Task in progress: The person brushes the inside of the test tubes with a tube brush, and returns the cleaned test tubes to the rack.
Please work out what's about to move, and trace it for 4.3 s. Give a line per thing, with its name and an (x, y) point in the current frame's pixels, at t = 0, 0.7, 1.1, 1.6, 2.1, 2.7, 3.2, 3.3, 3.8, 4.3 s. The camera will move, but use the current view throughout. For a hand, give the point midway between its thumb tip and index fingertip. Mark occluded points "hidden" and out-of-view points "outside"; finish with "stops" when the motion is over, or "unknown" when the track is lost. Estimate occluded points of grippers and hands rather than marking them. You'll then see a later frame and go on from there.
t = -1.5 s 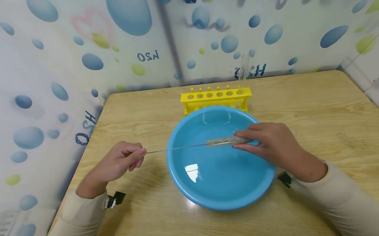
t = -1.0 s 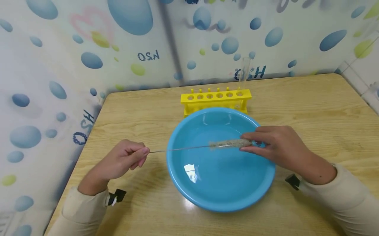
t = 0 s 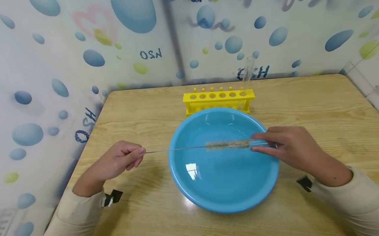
wire-handled tube brush: (196, 147) (194, 148) (193, 149) (182, 150) (195, 153) (212, 151) stops
clear glass test tube: (269, 142) (273, 143) (275, 143) (285, 140) (280, 133) (237, 108) (201, 73) (198, 70) (201, 66) (200, 87)
left hand: (136, 158) (132, 160) (132, 160) (126, 160) (147, 154) (171, 153) stops
right hand: (250, 145) (253, 145) (257, 145) (266, 143) (268, 133) (230, 114) (193, 78) (191, 74) (194, 68) (197, 88)

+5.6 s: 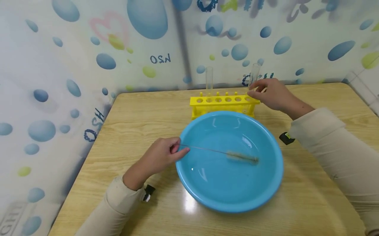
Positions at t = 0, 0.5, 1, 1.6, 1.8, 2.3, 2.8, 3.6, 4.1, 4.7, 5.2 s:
wire-handled tube brush: (217, 151) (218, 151) (218, 151) (219, 151) (219, 151) (203, 145) (185, 130) (182, 123) (180, 123) (192, 126) (202, 128)
clear glass test tube: (252, 87) (261, 68) (291, 82) (276, 127) (271, 126) (267, 131) stops
left hand: (177, 153) (178, 153) (177, 152) (180, 149) (179, 147) (159, 138) (132, 125) (127, 121) (128, 120) (140, 126) (150, 131)
right hand: (245, 91) (254, 74) (278, 90) (260, 125) (254, 129) (251, 133) stops

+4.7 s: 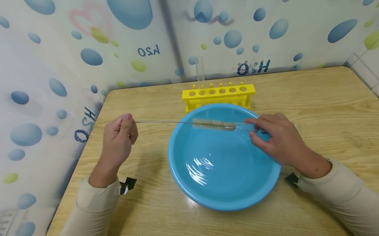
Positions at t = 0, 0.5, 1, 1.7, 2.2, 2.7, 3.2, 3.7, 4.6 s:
wire-handled tube brush: (182, 123) (193, 124) (205, 126) (219, 131) (232, 132) (235, 134) (235, 133) (235, 135) (233, 137)
clear glass test tube: (261, 127) (261, 127) (262, 127) (262, 128) (258, 130) (246, 133) (246, 133) (247, 134) (244, 135)
left hand: (126, 125) (138, 130) (151, 137) (170, 146) (181, 145) (185, 146) (185, 142) (186, 140) (180, 148)
right hand: (245, 129) (244, 129) (244, 130) (243, 131) (239, 134) (227, 137) stops

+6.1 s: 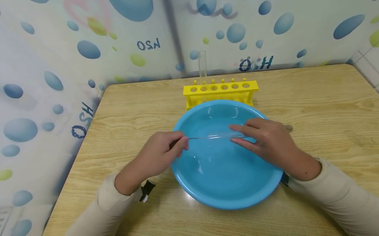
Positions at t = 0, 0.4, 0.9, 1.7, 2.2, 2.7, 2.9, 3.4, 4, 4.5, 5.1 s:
wire-handled tube brush: (238, 135) (236, 137) (230, 137) (205, 140) (197, 138) (204, 138) (205, 139) (207, 140) (221, 140) (236, 138) (240, 136)
left hand: (184, 147) (180, 150) (175, 150) (144, 150) (139, 144) (149, 144) (150, 144) (152, 145) (170, 154) (184, 154) (189, 147)

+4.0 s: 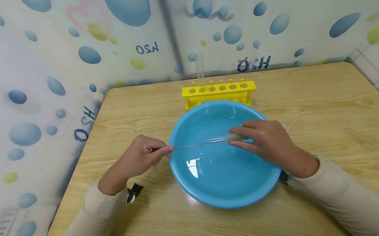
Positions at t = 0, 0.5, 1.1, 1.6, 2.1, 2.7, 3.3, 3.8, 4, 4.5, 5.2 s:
wire-handled tube brush: (219, 140) (233, 138) (238, 136) (236, 135) (237, 135) (237, 135) (238, 134) (238, 134) (237, 136) (229, 138) (217, 140)
left hand: (168, 155) (182, 154) (187, 148) (183, 141) (183, 138) (183, 147) (184, 139) (185, 149) (186, 154) (176, 155) (158, 157)

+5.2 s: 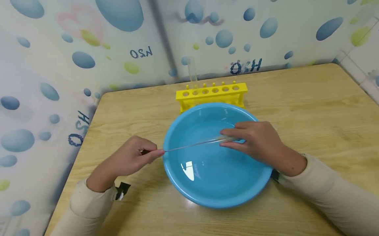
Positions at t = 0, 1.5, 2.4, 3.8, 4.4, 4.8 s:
wire-handled tube brush: (210, 142) (192, 137) (205, 136) (229, 132) (230, 134) (231, 136)
left hand: (153, 159) (136, 150) (148, 148) (179, 142) (177, 149) (179, 142)

